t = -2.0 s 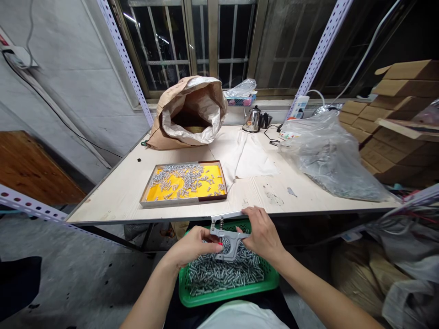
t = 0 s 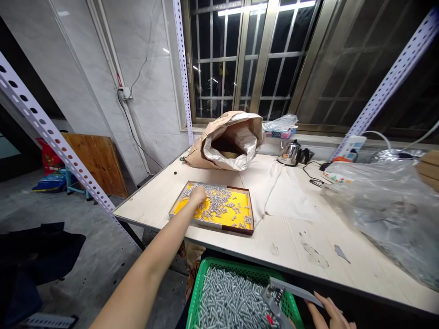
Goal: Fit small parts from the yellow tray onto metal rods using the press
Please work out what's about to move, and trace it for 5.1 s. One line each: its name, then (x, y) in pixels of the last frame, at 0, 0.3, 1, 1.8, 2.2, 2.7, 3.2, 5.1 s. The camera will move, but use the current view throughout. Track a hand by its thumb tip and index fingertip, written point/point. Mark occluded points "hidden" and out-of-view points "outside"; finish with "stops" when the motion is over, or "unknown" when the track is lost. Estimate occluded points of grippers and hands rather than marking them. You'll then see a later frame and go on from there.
grey metal hand press pliers with red die: hidden (277, 304) (261, 268) (259, 273) (261, 273) (257, 281) (256, 283) hidden
left hand: (210, 191)/(206, 188) (202, 191)/(201, 190) (247, 278)/(238, 250) (244, 288)/(239, 249) (246, 289)/(241, 249) (242, 282)/(233, 251) (224, 262)/(231, 282) (202, 200)/(205, 200)

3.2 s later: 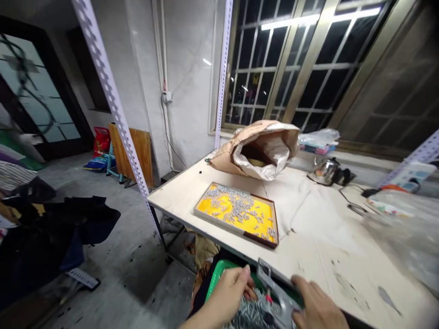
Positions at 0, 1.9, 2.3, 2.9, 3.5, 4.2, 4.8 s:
grey metal hand press pliers with red die: (277, 295) hidden hidden (277, 272) (278, 276) (269, 264) (282, 284)
left hand: (250, 262)/(253, 285) (226, 200)/(228, 201) (236, 206)/(236, 208) (261, 281)/(259, 284) (261, 289)/(258, 292) (253, 253)/(255, 268) (248, 268)/(247, 277)

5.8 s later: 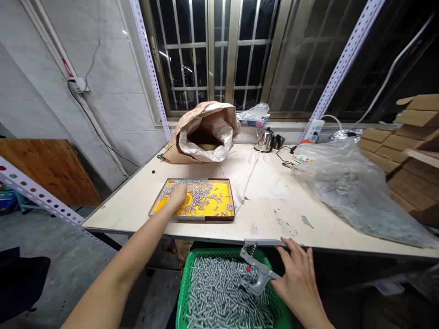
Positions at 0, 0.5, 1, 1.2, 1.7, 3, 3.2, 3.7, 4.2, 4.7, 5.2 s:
grey metal hand press pliers with red die: (261, 265) (252, 257) (252, 260) (250, 254) (246, 250) (238, 251) (235, 256) (259, 272) (257, 268) (254, 252) (246, 250)
left hand: (191, 191)/(188, 187) (190, 196)/(187, 192) (194, 189)/(192, 186) (201, 203)/(202, 202) (233, 264)/(226, 262) (229, 262)/(225, 274) (226, 267)/(220, 275) (192, 211)/(194, 211) (188, 188)/(185, 185) (208, 216)/(206, 218) (236, 265)/(230, 264)
right hand: (270, 263)/(275, 248) (263, 256)/(267, 240) (262, 255)/(264, 240) (261, 253)/(265, 238) (259, 251)/(261, 232) (249, 250)/(253, 244) (249, 252)/(252, 238) (270, 268)/(274, 252) (267, 265)/(272, 249) (263, 250)/(268, 234) (262, 251)/(261, 228)

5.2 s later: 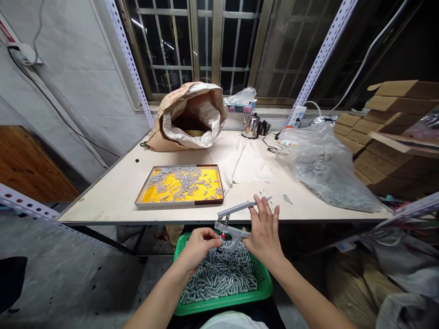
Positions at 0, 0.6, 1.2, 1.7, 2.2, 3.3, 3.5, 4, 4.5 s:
grey metal hand press pliers with red die: (235, 228) (234, 228) (229, 231) (230, 229) (235, 242) (234, 230) (233, 231) (234, 232) (231, 237)
left hand: (225, 241)/(220, 241) (222, 246)/(218, 245) (215, 234)/(215, 233) (222, 240)/(220, 250) (216, 252)/(213, 264) (219, 234)/(214, 231) (221, 238)/(211, 225) (221, 239)/(211, 222) (218, 249)/(215, 223)
right hand: (249, 227)/(247, 207) (244, 231)/(247, 208) (243, 228)/(243, 220) (240, 227)/(241, 222) (257, 244)/(249, 222) (250, 231)/(247, 212) (243, 236)/(244, 214) (243, 238)/(246, 215) (242, 241)/(241, 218)

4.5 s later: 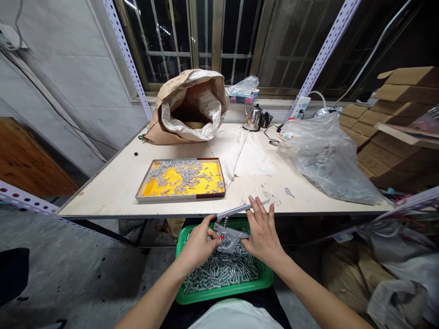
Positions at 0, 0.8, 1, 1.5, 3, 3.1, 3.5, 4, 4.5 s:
grey metal hand press pliers with red die: (233, 229) (231, 228) (229, 228) (227, 229) (245, 238) (245, 234) (237, 216) (230, 222) (228, 225)
left hand: (220, 242)/(217, 216) (219, 240)/(212, 212) (218, 240)/(210, 212) (205, 225)/(203, 220) (169, 175)/(170, 175) (171, 175)/(172, 176) (200, 208)/(200, 211) (217, 235)/(218, 242) (217, 235)/(216, 232)
right hand: (244, 233)/(243, 211) (240, 228)/(242, 207) (241, 227)/(240, 211) (238, 225)/(240, 223) (253, 237)/(260, 221) (253, 234)/(260, 219) (245, 217)/(252, 201) (247, 222)/(244, 203) (242, 219)/(242, 208)

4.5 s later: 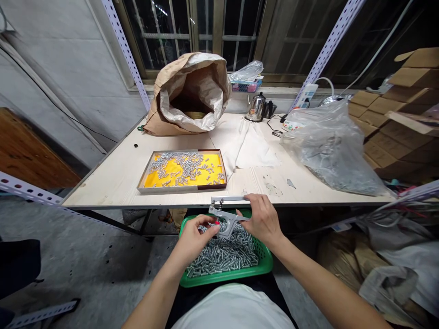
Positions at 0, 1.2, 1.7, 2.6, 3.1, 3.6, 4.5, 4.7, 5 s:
grey metal hand press pliers with red die: (229, 216) (228, 223) (226, 215) (223, 212) (262, 206) (248, 223) (242, 220) (259, 221) (249, 219)
left hand: (218, 225)/(217, 222) (221, 234)/(219, 240) (202, 236)/(200, 244) (204, 240)/(204, 243) (227, 249)/(231, 240) (224, 215)/(230, 223) (202, 194)/(205, 201) (178, 168)/(178, 168) (178, 161)/(176, 161)
right hand: (243, 210)/(244, 199) (241, 227)/(242, 227) (238, 217)/(237, 212) (233, 212)/(229, 186) (272, 216)/(271, 188) (264, 224)/(263, 220) (254, 223)/(251, 220) (262, 225)/(255, 216) (256, 216)/(254, 201)

